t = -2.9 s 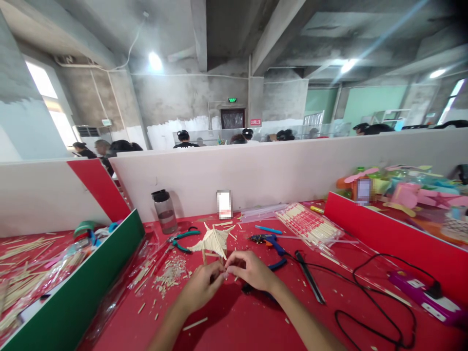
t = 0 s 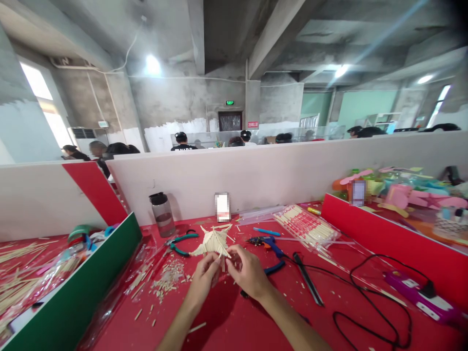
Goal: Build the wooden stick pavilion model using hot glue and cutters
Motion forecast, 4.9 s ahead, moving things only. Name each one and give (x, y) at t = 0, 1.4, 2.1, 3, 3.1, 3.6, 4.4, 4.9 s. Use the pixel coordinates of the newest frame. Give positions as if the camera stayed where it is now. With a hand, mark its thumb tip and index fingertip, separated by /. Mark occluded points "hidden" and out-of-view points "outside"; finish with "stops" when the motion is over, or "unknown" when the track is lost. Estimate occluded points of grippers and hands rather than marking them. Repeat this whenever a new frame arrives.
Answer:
right hand: (229, 261)/(226, 255) (229, 260)/(226, 256) (229, 261)/(220, 252) (236, 265)/(226, 248) (242, 259)/(232, 244) (272, 238)/(269, 231) (278, 235)/(271, 231) (273, 234)/(271, 237)

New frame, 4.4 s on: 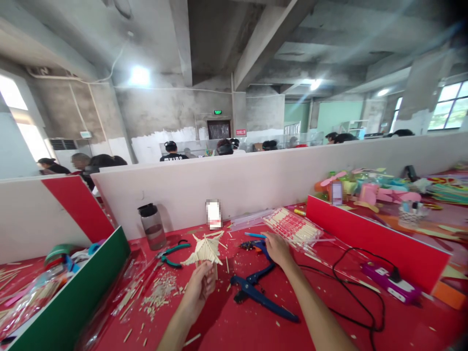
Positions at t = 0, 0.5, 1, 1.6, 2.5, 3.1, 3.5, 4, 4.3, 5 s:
light blue marker pen: (256, 235) (256, 235) (255, 236) (250, 226) (242, 248) (239, 259) (240, 263) (244, 250) (239, 245) (235, 242)
right hand: (268, 238)/(262, 235) (263, 238)/(262, 242) (264, 235)/(261, 234) (252, 228)/(250, 225) (240, 244)/(238, 244) (235, 261)/(238, 262) (239, 265)/(241, 259) (249, 256)/(241, 244) (236, 247)/(233, 247) (232, 244)/(229, 246)

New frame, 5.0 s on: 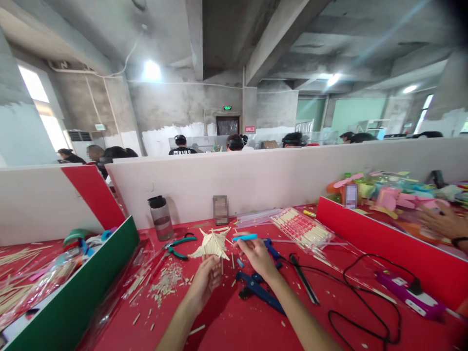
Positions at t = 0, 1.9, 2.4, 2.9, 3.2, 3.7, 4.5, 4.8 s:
light blue marker pen: (246, 238) hidden (239, 203) (223, 235) (221, 236) (221, 238) (222, 237) (238, 235)

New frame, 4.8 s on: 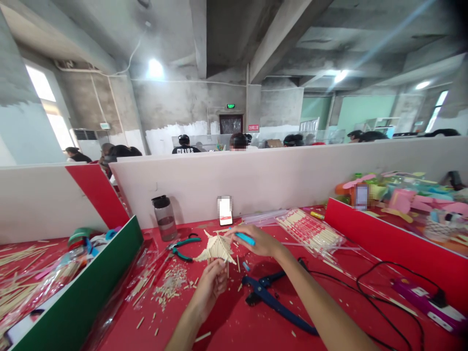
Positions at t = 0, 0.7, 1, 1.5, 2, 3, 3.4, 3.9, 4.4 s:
short wooden stick: (224, 261) (195, 253) (220, 270) (225, 267) (228, 271) (213, 259) stops
light blue marker pen: (245, 238) (247, 266) (255, 278) (261, 274) (261, 271) (245, 269) (245, 265) (247, 261) (249, 262)
left hand: (226, 263)/(220, 272) (196, 256)/(194, 267) (221, 276)/(220, 283) (228, 271)/(225, 283) (232, 276)/(229, 283) (214, 261)/(211, 263) stops
right hand: (234, 239)/(226, 240) (229, 260)/(230, 258) (225, 277)/(231, 269) (229, 269)/(236, 265) (231, 267)/(238, 264) (220, 263)/(226, 261) (221, 258)/(227, 258) stops

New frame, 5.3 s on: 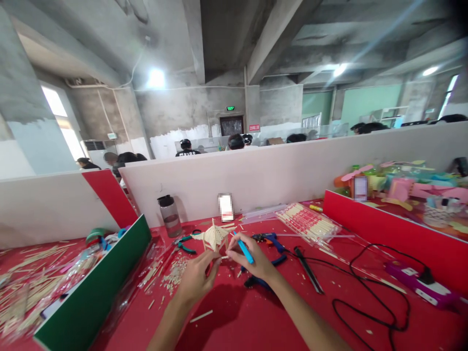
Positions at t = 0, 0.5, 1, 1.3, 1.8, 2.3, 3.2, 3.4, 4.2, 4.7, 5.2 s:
short wooden stick: (223, 257) (227, 267) (226, 256) (221, 249) (222, 251) stops
large dark blue cutters: (260, 284) (260, 284) (260, 284) (255, 281) (241, 282) (241, 281) (241, 281) (243, 281) (244, 283) (242, 278) (240, 278)
left hand: (218, 262)/(223, 261) (223, 269)/(228, 272) (224, 259)/(226, 265) (218, 255)/(221, 263) stops
right hand: (231, 251)/(233, 248) (248, 255)/(240, 245) (265, 294)/(259, 269) (246, 264)/(238, 261) (236, 268)/(232, 276) (236, 269)/(231, 275) (236, 269)/(230, 273) (236, 270)/(232, 275) (237, 271)/(234, 275) (235, 268)/(234, 279) (240, 265)/(235, 280)

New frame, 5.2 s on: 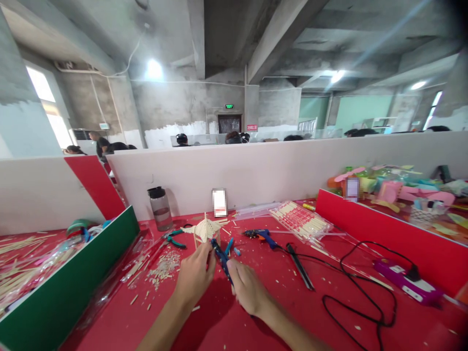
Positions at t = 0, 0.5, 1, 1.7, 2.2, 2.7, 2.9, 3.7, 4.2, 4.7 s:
short wooden stick: (214, 248) hidden hidden hidden hidden hidden hidden (225, 259) stops
large dark blue cutters: (229, 272) (228, 269) (228, 271) (234, 280) (252, 259) (262, 273) (262, 274) (268, 273) stops
left hand: (211, 253)/(213, 256) (211, 253)/(212, 256) (212, 253)/(212, 254) (212, 255)/(214, 254) (215, 255)/(217, 256) (216, 256)/(218, 258) (217, 257)/(220, 260) (221, 262)/(226, 260) (221, 261)/(224, 262) (217, 260)/(221, 257)
right hand: (230, 259)/(224, 275) (230, 261)/(226, 276) (230, 260)/(227, 283) (233, 255)/(225, 282) (246, 248)/(245, 236) (254, 265)/(257, 251) (252, 264)/(251, 252) (231, 257)/(229, 261) stops

